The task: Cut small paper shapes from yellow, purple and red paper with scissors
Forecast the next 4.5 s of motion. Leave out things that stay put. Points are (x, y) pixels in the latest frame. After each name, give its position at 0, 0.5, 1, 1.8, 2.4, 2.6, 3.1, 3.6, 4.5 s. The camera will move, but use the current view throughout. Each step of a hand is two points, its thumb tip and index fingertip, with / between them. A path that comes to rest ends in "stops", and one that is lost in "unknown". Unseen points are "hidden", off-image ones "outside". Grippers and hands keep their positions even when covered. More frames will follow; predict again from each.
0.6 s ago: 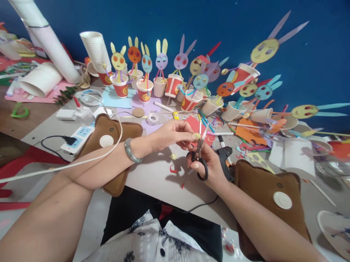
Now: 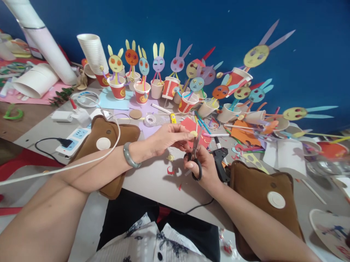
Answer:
black-handled scissors: (194, 151) (212, 150) (218, 147) (197, 152) (195, 152) (195, 151) (195, 151) (195, 151) (204, 148)
small yellow paper circle: (194, 134) (195, 147) (195, 148) (193, 135) (194, 136) (194, 135) (194, 135) (194, 135) (190, 131)
left hand: (201, 133)/(189, 138) (200, 147)/(190, 147) (200, 150)/(189, 149) (198, 135)/(188, 139) (200, 136)/(190, 140) (201, 136)/(189, 140) (200, 137)/(189, 140) (200, 137)/(189, 140) (192, 130)/(187, 135)
right hand: (186, 163)/(190, 157) (190, 153)/(202, 145) (194, 148)/(208, 141) (187, 161)/(189, 150) (185, 162)/(189, 155) (185, 162)/(189, 155) (185, 161)/(191, 156) (184, 161)/(189, 155) (193, 153)/(196, 153)

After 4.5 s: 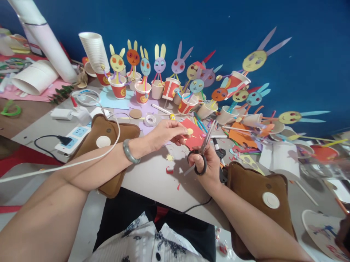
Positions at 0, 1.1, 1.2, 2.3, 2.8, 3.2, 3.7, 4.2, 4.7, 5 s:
black-handled scissors: (203, 148) (198, 154) (198, 154) (201, 153) (201, 148) (203, 146) (213, 143) (216, 144) (208, 146) (194, 150)
small yellow paper circle: (190, 132) (145, 154) (145, 154) hidden hidden hidden hidden hidden hidden hidden
small yellow paper circle: (170, 157) (170, 157) (170, 157) hidden (182, 154) (184, 154) (188, 150) (191, 150) (192, 140) (189, 133)
left hand: (192, 131)/(187, 136) (137, 157)/(138, 157) (136, 157)/(137, 157) unknown

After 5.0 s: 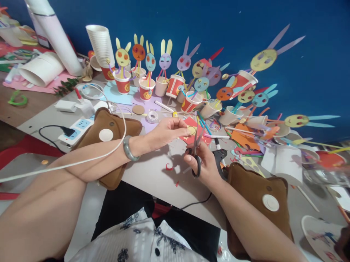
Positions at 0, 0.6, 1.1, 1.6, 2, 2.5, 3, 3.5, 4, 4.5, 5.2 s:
left hand: (195, 130)/(186, 133) (194, 131)/(186, 134) (192, 131)/(185, 134) (194, 132)/(186, 133) (193, 132)/(186, 133) (192, 133)/(185, 133) (192, 132)/(185, 132) (191, 131)/(184, 131) (190, 130)/(183, 131) (192, 135)/(184, 133) (190, 136)/(184, 134)
right hand: (183, 156)/(188, 149) (183, 156)/(188, 152) (183, 156)/(190, 153) (183, 157)/(190, 153) (183, 157)/(192, 153) (183, 158)/(190, 153) (182, 159)/(190, 154) (182, 160)/(190, 155) (182, 160)/(191, 155) (180, 163)/(188, 155) (181, 162)/(189, 154)

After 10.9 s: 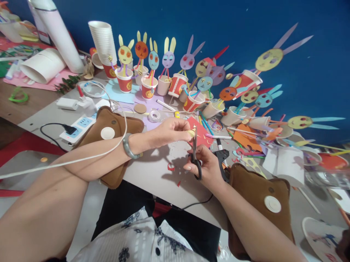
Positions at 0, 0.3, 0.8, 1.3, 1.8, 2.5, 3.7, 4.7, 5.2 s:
left hand: (194, 138)/(185, 137) (194, 138)/(185, 137) (193, 138)/(184, 136) (191, 137)/(183, 136) (191, 138)/(183, 136) (193, 137)/(184, 137) (194, 136)/(187, 134) (194, 133)/(184, 132) (195, 131)/(184, 132)

